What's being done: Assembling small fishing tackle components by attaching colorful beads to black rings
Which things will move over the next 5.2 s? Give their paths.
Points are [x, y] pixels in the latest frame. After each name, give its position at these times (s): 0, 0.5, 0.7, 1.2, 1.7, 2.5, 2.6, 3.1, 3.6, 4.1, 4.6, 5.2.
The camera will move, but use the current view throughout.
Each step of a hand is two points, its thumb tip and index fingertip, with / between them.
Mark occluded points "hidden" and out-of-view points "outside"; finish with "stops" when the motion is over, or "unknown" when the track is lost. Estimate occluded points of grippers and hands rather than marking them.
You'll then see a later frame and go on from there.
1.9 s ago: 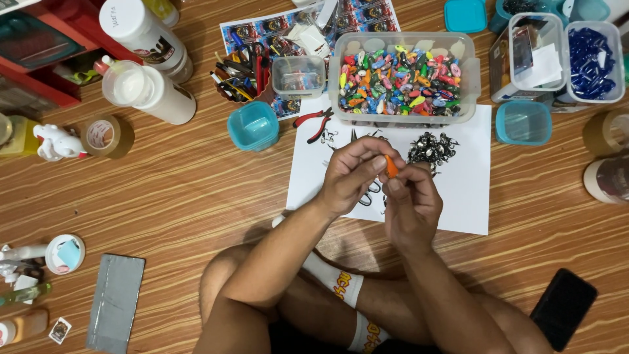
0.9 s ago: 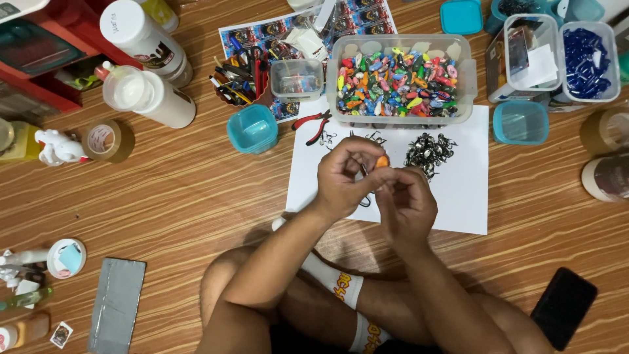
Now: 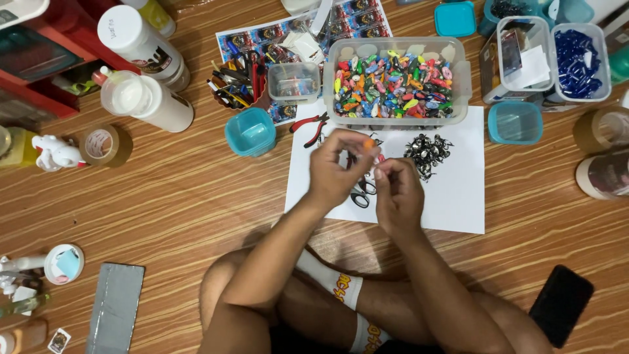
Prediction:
orange fishing lure: [369, 145] [391, 169] [387, 168] [394, 174] [390, 175] [390, 179] [390, 179] [392, 178] [411, 167] stops
left hand: [380, 151]/[369, 139] [394, 169]/[396, 163] [390, 169]/[394, 164] [402, 179]/[402, 167] [400, 179]/[400, 173] [400, 182]/[394, 181] [399, 182]/[393, 179] [396, 178]/[394, 172] [389, 173]/[392, 167] [382, 158]/[390, 154] [392, 170]/[396, 165] [392, 171]/[397, 164]
right hand: [382, 172]/[378, 168] [433, 167]/[433, 164] [458, 160]/[485, 147] [413, 174]/[409, 169] [415, 175]/[416, 177] [419, 179]/[423, 183] [420, 179]/[426, 183] [424, 181]/[425, 179] [423, 171]/[420, 160] [414, 169]/[417, 158] stops

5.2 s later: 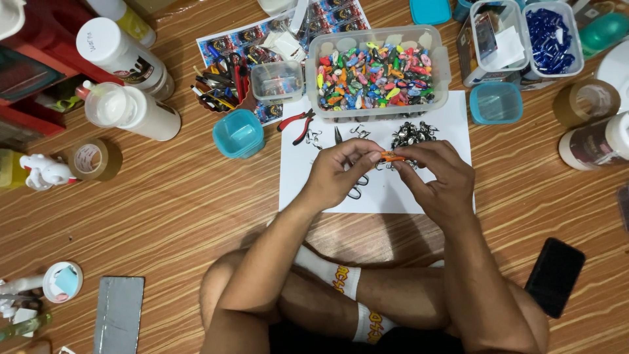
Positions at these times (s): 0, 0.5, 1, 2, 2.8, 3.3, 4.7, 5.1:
orange fishing lure: [391, 157] [394, 153] [392, 163] [394, 166] [393, 162] [387, 173] [381, 164] [375, 160]
left hand: [375, 161]/[380, 153] [371, 153]/[375, 150] [369, 154]/[385, 139] [391, 168]/[394, 160] [389, 163]/[393, 161] [385, 167]/[393, 169] [384, 171]/[363, 166] [379, 161]/[364, 166]
right hand: [397, 160]/[395, 149] [414, 154]/[416, 152] [403, 157]/[401, 152] [404, 161]/[405, 159] [408, 157]/[407, 156] [401, 159]/[400, 157] [391, 164]/[387, 153] [458, 142]/[460, 137]

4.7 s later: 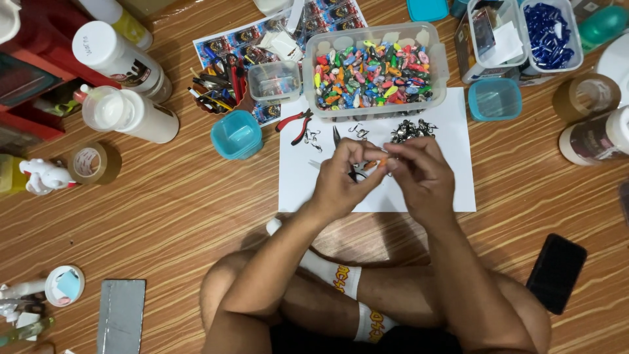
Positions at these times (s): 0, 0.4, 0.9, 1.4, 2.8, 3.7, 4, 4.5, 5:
orange fishing lure: [383, 161] [377, 157] [375, 152] [378, 166] [382, 167] [381, 161] [381, 150] [366, 158] [366, 158]
left hand: [386, 168]/[365, 162] [381, 157]/[365, 163] [380, 154]/[350, 152] [376, 164]/[382, 154] [377, 173]/[385, 161] [372, 163]/[373, 145] [348, 146]/[349, 126] [347, 156]/[349, 139] [358, 149]/[353, 133]
right hand: [393, 161]/[389, 150] [462, 138]/[463, 133] [386, 166]/[385, 161] [393, 168]/[391, 164] [386, 179]/[394, 165] [382, 175]/[399, 161] [387, 156]/[388, 146] [370, 164]/[370, 150] [393, 142]/[385, 128]

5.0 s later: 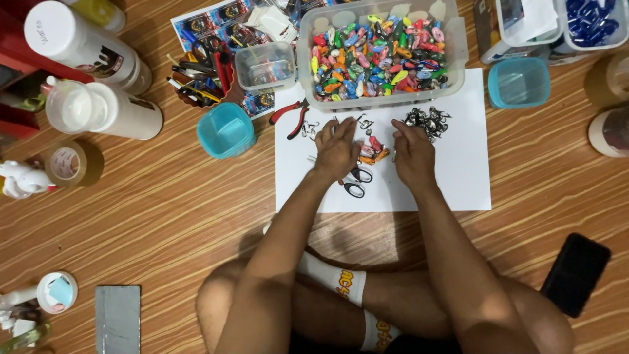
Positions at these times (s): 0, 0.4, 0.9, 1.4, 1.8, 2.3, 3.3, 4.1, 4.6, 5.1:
small dark metal hook with ring: hidden hidden hidden [375, 125] [385, 135] [379, 122] [376, 130] [367, 119] [374, 125] [364, 131]
left hand: [360, 143]/[355, 125] [349, 133]/[351, 121] [357, 135]/[355, 120] [366, 139]/[367, 127] [383, 141]/[378, 121] [375, 134]/[372, 118] [370, 139]/[367, 124] [366, 133]/[353, 118] [368, 136]/[361, 115] [366, 136]/[358, 117]
right hand: [400, 138]/[391, 123] [411, 138]/[403, 124] [413, 143]/[407, 128] [393, 152]/[391, 133] [392, 154]/[390, 132] [390, 148]/[391, 138] [384, 145]/[380, 140] [375, 137]/[374, 124] [377, 140]/[377, 131] [404, 135]/[393, 114]

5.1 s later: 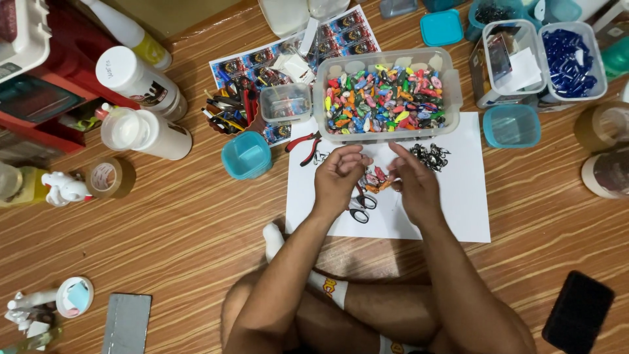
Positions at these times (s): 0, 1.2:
right hand: [402, 164]/[392, 146] [416, 171]/[404, 171]

